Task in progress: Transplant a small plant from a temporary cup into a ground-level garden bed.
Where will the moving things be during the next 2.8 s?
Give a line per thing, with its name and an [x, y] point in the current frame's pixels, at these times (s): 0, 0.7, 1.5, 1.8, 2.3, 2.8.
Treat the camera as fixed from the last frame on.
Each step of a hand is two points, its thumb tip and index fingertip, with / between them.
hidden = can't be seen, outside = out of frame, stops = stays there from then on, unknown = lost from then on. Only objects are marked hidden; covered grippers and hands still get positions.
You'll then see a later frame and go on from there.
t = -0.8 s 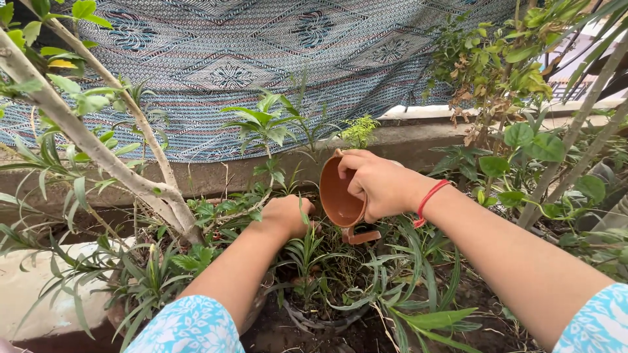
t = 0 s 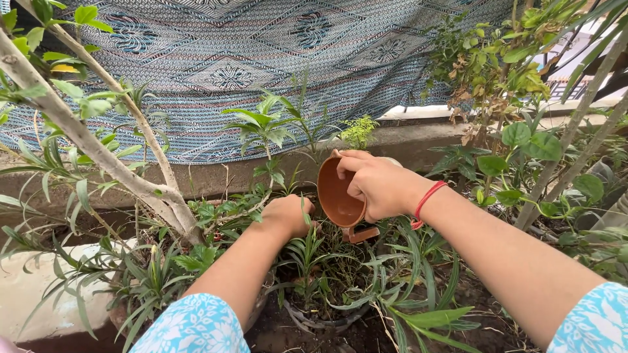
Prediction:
left hand: [319, 231]/[310, 213] [318, 235]/[313, 217] [316, 235]/[318, 215] [311, 233]/[317, 217] [309, 233]/[314, 217] [305, 232]/[316, 216]

